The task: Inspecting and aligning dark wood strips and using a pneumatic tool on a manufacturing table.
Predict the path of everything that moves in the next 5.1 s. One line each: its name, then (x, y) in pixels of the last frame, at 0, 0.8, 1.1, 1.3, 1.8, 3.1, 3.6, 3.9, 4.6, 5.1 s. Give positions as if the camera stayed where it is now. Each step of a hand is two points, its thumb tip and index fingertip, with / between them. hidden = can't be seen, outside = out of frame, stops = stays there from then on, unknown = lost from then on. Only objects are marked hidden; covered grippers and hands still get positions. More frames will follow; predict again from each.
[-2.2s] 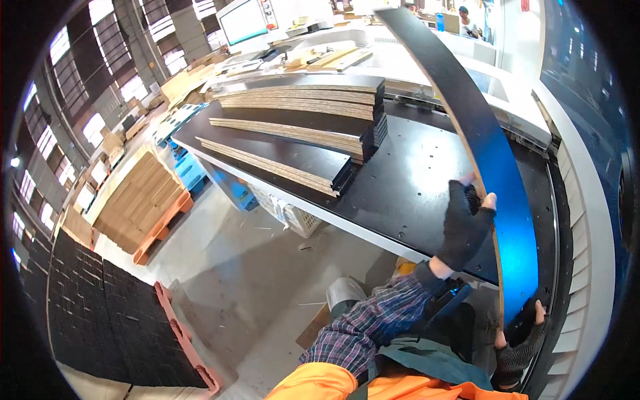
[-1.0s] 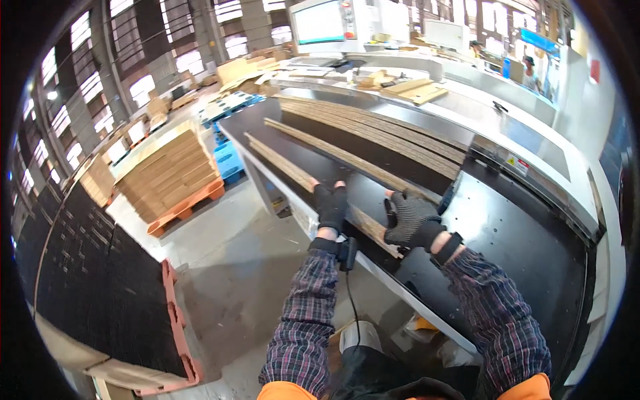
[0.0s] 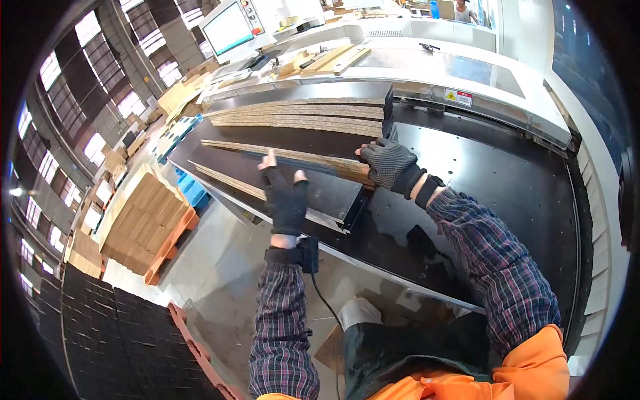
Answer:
long dark laminated wood strip: (295, 145) (335, 216) (345, 262) (339, 304) (283, 391) (498, 215) (541, 166) (548, 140) (515, 112) (483, 113)
left hand: (295, 175)/(262, 153) (353, 229)/(355, 216) (370, 275)/(368, 256) (297, 265)/(291, 244) (299, 275)/(318, 242) (498, 238)/(498, 214) (485, 203)/(482, 175) (473, 170)/(470, 154) (484, 141)/(476, 129) (487, 185)/(484, 166)
right hand: (366, 167)/(358, 151) (429, 233)/(410, 212) (445, 310)/(423, 281) (459, 336)/(439, 294) (468, 340)/(460, 322) (540, 323)/(553, 288) (534, 203)/(537, 199) (525, 162)/(530, 159) (515, 145)/(519, 136) (496, 128)/(497, 123)

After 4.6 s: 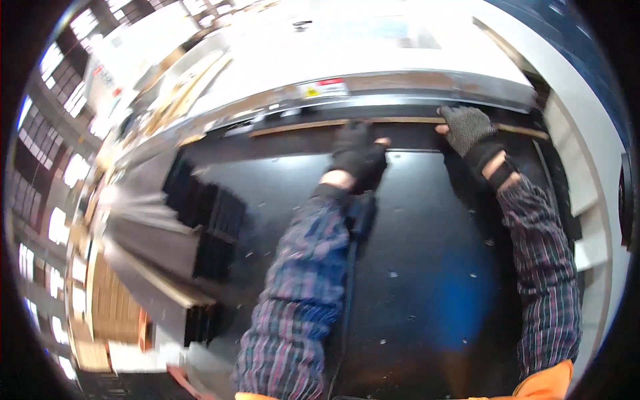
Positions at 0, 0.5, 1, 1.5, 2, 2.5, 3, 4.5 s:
long dark laminated wood strip: (395, 116) (332, 130) (340, 134) (345, 134) (218, 264) stops
left hand: (384, 141)/(370, 125) (393, 220)/(384, 191) (396, 258)/(392, 227) (404, 257)/(398, 225) (393, 283)/(398, 262) (373, 310)/(364, 294) (375, 303)/(373, 281) (207, 323)/(167, 329)
right hand: (439, 128)/(443, 112) (405, 108)/(406, 100) (407, 109)/(407, 99) (409, 105)/(411, 95) (345, 160)/(346, 130) (239, 244)/(249, 194) (244, 232)/(252, 183) (180, 314)/(186, 296)

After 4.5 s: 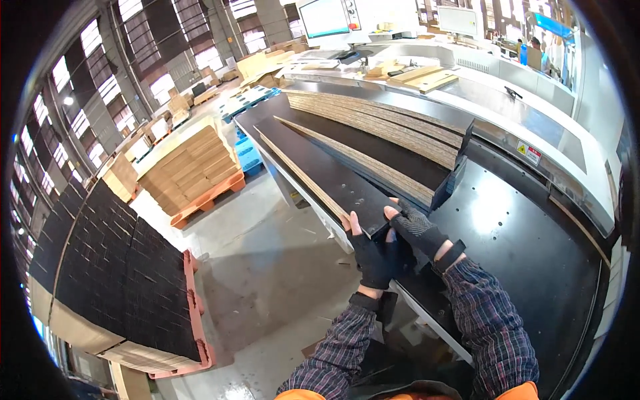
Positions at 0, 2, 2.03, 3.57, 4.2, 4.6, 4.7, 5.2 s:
left hand: (393, 233)/(351, 214) (514, 241)/(525, 218) (519, 241)/(530, 221) (527, 261)/(532, 246) stops
right hand: (387, 210)/(386, 203) (535, 257)/(520, 254) (535, 257)/(520, 254) (547, 264)/(532, 251) stops

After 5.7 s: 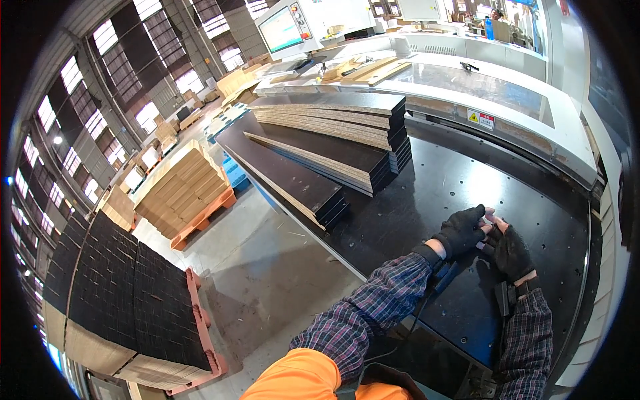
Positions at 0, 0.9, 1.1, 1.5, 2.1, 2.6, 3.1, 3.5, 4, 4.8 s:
long dark laminated wood strip: (575, 191) (575, 191) (575, 191) (575, 191) (575, 191) (575, 191) (575, 191) (575, 191) (575, 191) (470, 141)
right hand: (509, 225)/(490, 215) (510, 226)/(489, 215) (510, 226)/(489, 215) (509, 224)/(489, 213) (511, 225)/(489, 214) (510, 225)/(490, 215) (509, 223)/(488, 217) (505, 224)/(488, 217) (506, 224)/(486, 216) (481, 171)/(488, 166)

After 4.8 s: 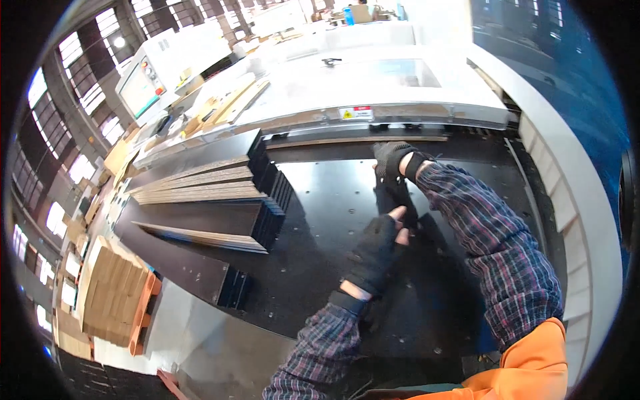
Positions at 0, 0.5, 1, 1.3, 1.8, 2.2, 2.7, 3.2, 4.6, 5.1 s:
long dark laminated wood strip: (355, 139) (351, 144) (373, 217) (391, 269) (394, 249) (170, 302) (165, 260) (172, 260) (166, 262) (166, 262)
long dark laminated wood strip: (200, 217) (200, 217) (200, 217) (200, 217) (200, 217) (200, 217) (200, 217) (200, 217) (313, 286) (356, 298)
left hand: (406, 232)/(404, 207) (406, 235)/(409, 207) (379, 231)/(372, 209) (366, 265)/(354, 245) (413, 323)/(400, 294) (196, 290)/(197, 284) (160, 256)/(153, 260) (147, 256)/(150, 254) (280, 273)/(291, 274) (288, 281)/(302, 281)
right hand: (378, 166)/(384, 157) (366, 165)/(375, 149) (447, 266)/(460, 214) (460, 352)/(491, 302) outside/(516, 377) (336, 378)/(351, 316) (216, 297)/(206, 245) (207, 295)/(203, 250) (476, 323)/(484, 279) (499, 326)/(495, 289)

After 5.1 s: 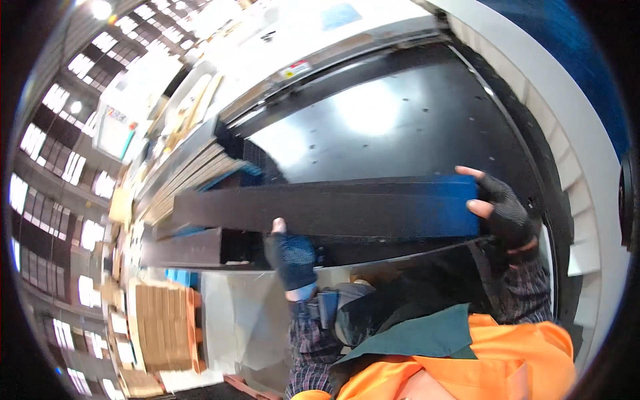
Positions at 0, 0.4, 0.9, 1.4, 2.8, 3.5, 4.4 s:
long dark laminated wood strip: (315, 209) (224, 278) (301, 158) (401, 179) (366, 63) (344, 73) (353, 68)
left hand: (273, 221)/(287, 219) (240, 226)/(237, 195) (249, 158)/(275, 141) (377, 177)/(384, 185) (336, 106)/(331, 95) (346, 91)/(341, 85) (381, 148)/(371, 129)
right hand: (474, 208)/(461, 173) (477, 273)/(474, 279) (499, 274)/(500, 252) (555, 259)/(568, 233) (402, 61)/(402, 54) (356, 74)/(356, 68) (363, 56)/(363, 53)

